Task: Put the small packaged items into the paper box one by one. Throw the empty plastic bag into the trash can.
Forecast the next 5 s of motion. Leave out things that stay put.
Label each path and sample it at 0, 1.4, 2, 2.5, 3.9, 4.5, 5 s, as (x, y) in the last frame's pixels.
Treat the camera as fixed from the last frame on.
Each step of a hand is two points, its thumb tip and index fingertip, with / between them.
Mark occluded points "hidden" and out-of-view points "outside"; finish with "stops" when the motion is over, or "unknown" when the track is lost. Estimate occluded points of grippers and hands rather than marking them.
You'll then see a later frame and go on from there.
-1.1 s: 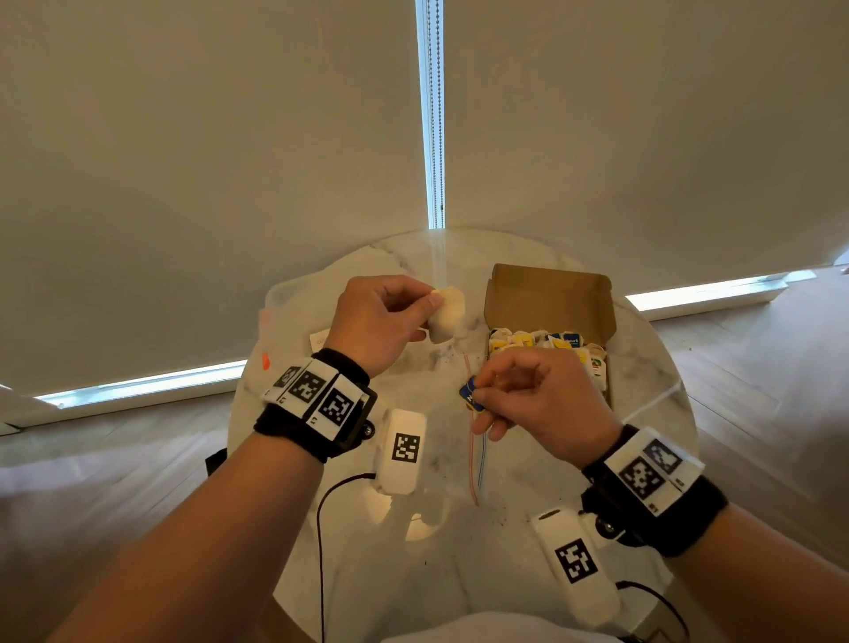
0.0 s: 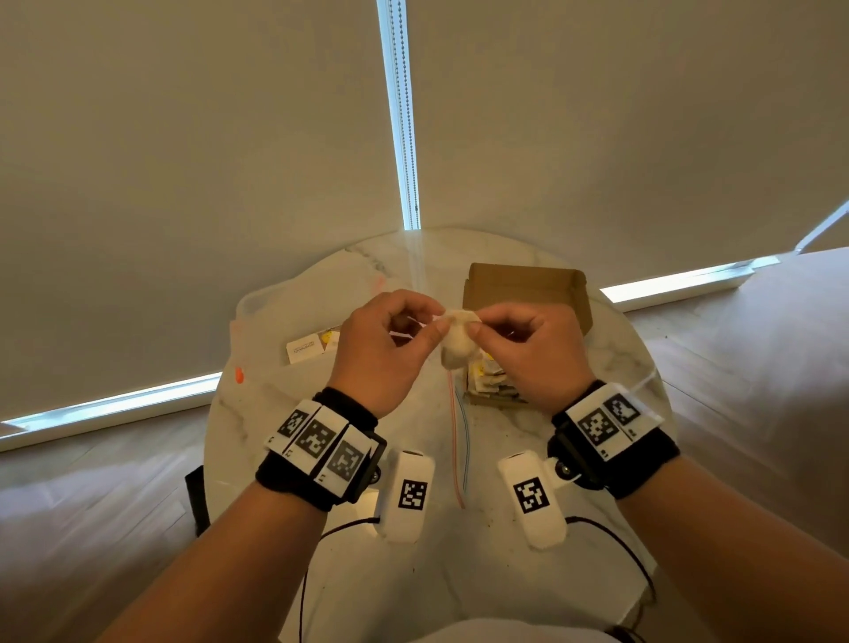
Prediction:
tea bag with blue tag: (459, 337) hidden (563, 339) (563, 339) (613, 360) (605, 335) (529, 338)
clear plastic zip bag with red seal: (391, 444) (391, 444) (399, 447) (406, 458) stops
left hand: (442, 321)/(442, 310) (321, 411)/(320, 406) (348, 467)/(327, 469) (377, 499)/(385, 405) (382, 477)/(389, 461) (382, 471)/(388, 459) (396, 446)/(397, 436)
right hand: (471, 323)/(466, 314) (566, 314)/(555, 320) (472, 448)/(482, 448) (452, 497)/(430, 415) (614, 377)/(623, 372) (607, 346)/(615, 339) (517, 348)/(515, 331)

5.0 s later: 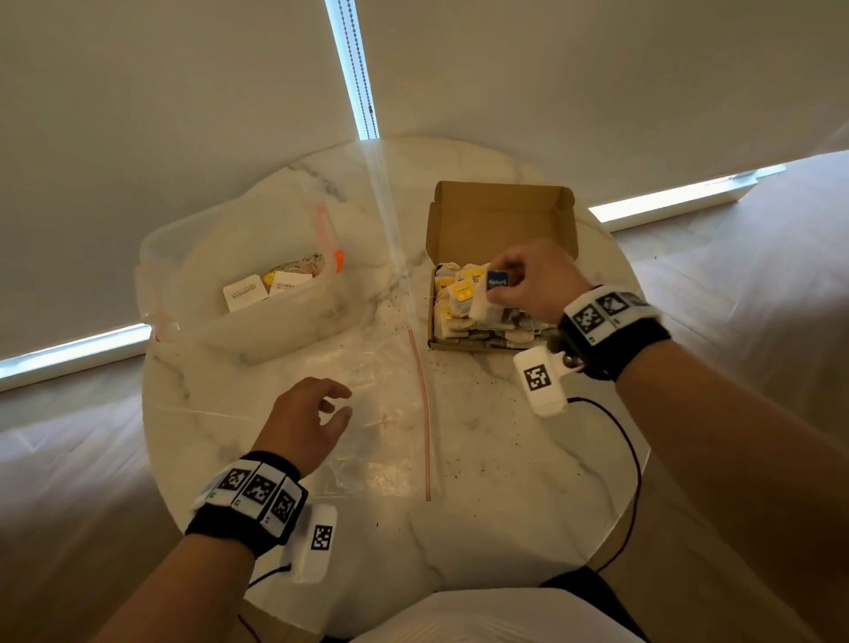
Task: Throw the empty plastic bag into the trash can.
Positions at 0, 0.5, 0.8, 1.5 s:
clear plastic zip bag with red seal: (367, 418) (367, 418) (350, 433) (301, 403)
left hand: (349, 407)/(350, 397) (312, 437)/(293, 381) (310, 462)/(326, 378) (313, 412)/(312, 391)
right hand: (486, 292)/(484, 271) (429, 302)/(435, 282) (392, 471)/(361, 378) (309, 387)/(314, 358)

